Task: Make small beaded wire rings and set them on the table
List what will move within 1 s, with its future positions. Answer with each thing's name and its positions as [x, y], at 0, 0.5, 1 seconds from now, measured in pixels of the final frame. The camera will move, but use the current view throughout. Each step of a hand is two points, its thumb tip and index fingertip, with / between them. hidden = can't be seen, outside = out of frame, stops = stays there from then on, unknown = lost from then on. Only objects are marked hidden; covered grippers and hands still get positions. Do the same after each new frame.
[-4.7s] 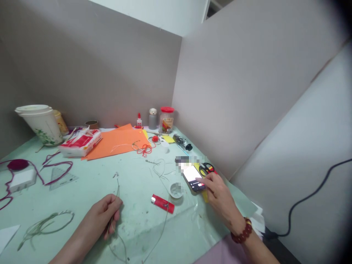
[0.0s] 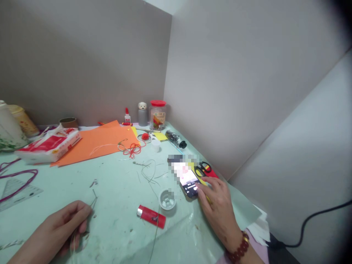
right hand: [200, 189]/[195, 186] [208, 186]/[202, 182] [200, 189]/[193, 184]

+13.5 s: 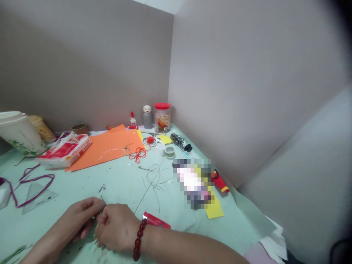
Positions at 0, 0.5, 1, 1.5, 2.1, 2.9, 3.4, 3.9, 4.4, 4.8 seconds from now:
thin green beaded cord: [99, 220] [101, 218] [98, 225] [97, 229] [100, 234] [97, 245] [94, 234] [96, 233] [96, 235] [91, 235]
left hand: [108, 201]/[99, 217] [107, 201]/[101, 217] [103, 207]/[102, 210] [100, 210]/[99, 214] [100, 209]/[98, 211] [102, 210]/[102, 212] [97, 219]/[96, 225] [100, 215]/[96, 221] [100, 217]/[97, 224] [98, 218]/[95, 225]
right hand: [102, 237]/[99, 239] [101, 239]/[100, 240] [101, 233]/[100, 232] [101, 239]/[100, 236] [109, 244]/[110, 245] [107, 255]/outside [120, 247]/[110, 262] outside unknown

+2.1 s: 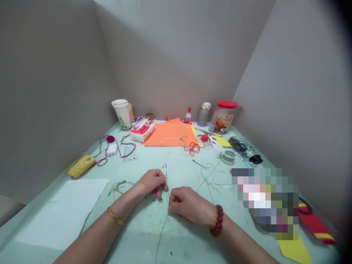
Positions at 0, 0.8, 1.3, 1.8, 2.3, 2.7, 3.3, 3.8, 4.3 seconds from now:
thin green beaded cord: [167, 198] [164, 204] [163, 196] [164, 196] [163, 198] [161, 195] [160, 196] [161, 193] [162, 189]
left hand: [167, 181]/[164, 181] [166, 181]/[166, 183] [166, 187]/[164, 190] [166, 184]/[163, 187] [166, 186]/[164, 190] [166, 186]/[164, 190] [167, 186]/[163, 191] [165, 186]/[164, 189] [166, 186]/[163, 188]
right hand: [175, 209]/[175, 210] [174, 216]/[174, 227] [183, 216]/[173, 222] [182, 232]/[178, 247] unknown

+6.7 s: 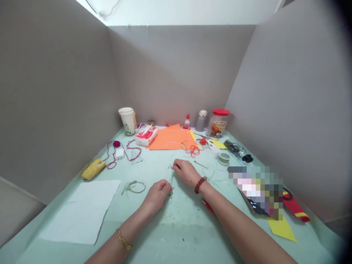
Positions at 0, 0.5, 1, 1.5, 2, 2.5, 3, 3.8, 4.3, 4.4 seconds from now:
thin green beaded cord: [171, 183] [172, 187] [173, 188] [173, 190] [173, 188] stops
left hand: [170, 186]/[171, 191] [172, 189]/[170, 193] [173, 193]/[172, 198] [176, 195]/[176, 199] [175, 194]/[176, 198] [175, 194]/[176, 199] [175, 193]/[175, 199] [177, 189]/[176, 195] stops
right hand: [176, 167]/[175, 171] [180, 188]/[180, 194] [189, 187]/[189, 193] [190, 189]/[190, 196] [189, 191]/[189, 199] [191, 189]/[192, 198] [193, 186]/[194, 195] [186, 190]/[185, 196] [175, 198]/[176, 203] [175, 198]/[176, 204]

